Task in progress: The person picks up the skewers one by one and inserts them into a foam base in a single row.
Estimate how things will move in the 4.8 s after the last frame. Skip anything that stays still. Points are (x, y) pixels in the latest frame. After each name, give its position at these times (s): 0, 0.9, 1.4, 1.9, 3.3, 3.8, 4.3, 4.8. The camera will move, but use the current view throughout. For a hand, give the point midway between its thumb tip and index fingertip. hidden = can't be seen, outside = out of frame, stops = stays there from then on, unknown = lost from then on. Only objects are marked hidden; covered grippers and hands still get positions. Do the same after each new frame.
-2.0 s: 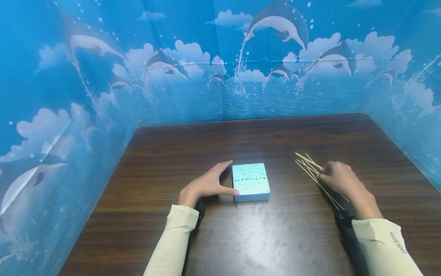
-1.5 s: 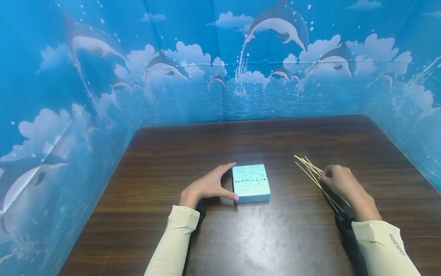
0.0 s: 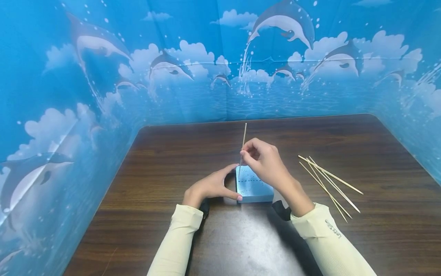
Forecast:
thin wooden skewer: (331, 175) (331, 175) (331, 175) hidden (327, 177) (326, 168) (302, 152) (265, 148)
right hand: (237, 154) (234, 159) (278, 154) (317, 167) (320, 177) (324, 171) (300, 150) (263, 150)

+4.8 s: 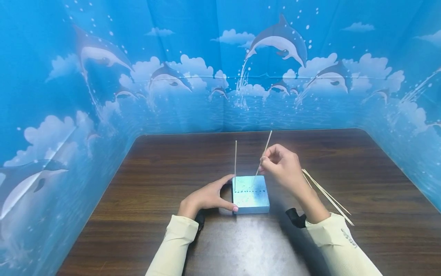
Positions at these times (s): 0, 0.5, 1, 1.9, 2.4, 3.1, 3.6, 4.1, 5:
thin wooden skewer: (263, 158) (243, 164) stops
thin wooden skewer: (328, 192) (328, 192) (328, 192) (328, 192) (328, 192) hidden hidden hidden (313, 183)
right hand: (260, 160) (241, 165) (239, 165) (238, 167) (252, 165) (300, 167) (309, 177) (310, 180) (309, 185)

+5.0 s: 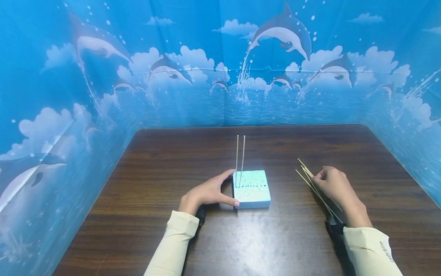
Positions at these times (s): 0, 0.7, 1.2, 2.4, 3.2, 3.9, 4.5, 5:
thin wooden skewer: (315, 179) (282, 156) (256, 156) (247, 162) stops
thin wooden skewer: (328, 194) (328, 194) (328, 194) (328, 194) hidden hidden (317, 183) (317, 183)
right hand: (311, 181) (279, 156) (253, 157) (243, 164) (288, 159) (309, 175) (313, 185) (315, 188)

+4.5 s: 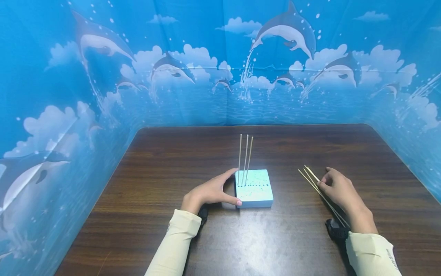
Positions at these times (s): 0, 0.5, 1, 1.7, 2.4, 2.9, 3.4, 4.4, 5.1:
thin wooden skewer: (320, 183) (320, 183) (320, 181) (287, 159) (257, 157) (255, 157) stops
right hand: (316, 185) (317, 188) (321, 186) (286, 157) (255, 157) (253, 158) (252, 161) (299, 167) (314, 177)

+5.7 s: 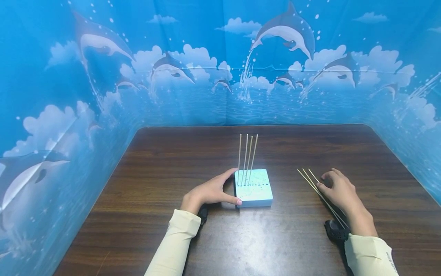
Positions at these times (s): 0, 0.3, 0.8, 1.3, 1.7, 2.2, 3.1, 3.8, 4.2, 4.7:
thin wooden skewer: (319, 182) (321, 186) (326, 177) (300, 160) (271, 154) (259, 157) stops
right hand: (316, 183) (317, 188) (320, 178) (298, 153) (271, 149) (259, 152) (256, 156) (296, 169) (301, 179) (306, 185)

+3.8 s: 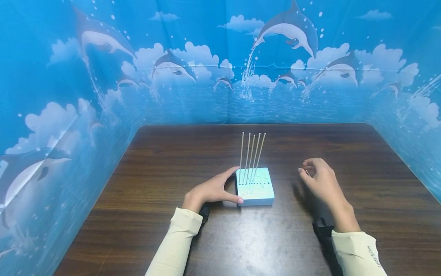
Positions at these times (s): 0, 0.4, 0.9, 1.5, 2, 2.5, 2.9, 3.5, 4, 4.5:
thin wooden skewer: (324, 196) (324, 196) (324, 196) (315, 185) (308, 168) (286, 155) (268, 155) (263, 157) stops
right hand: (298, 168) (303, 178) (308, 185) (313, 190) (305, 169) (286, 155) (268, 155) (264, 155) (263, 157) (290, 159)

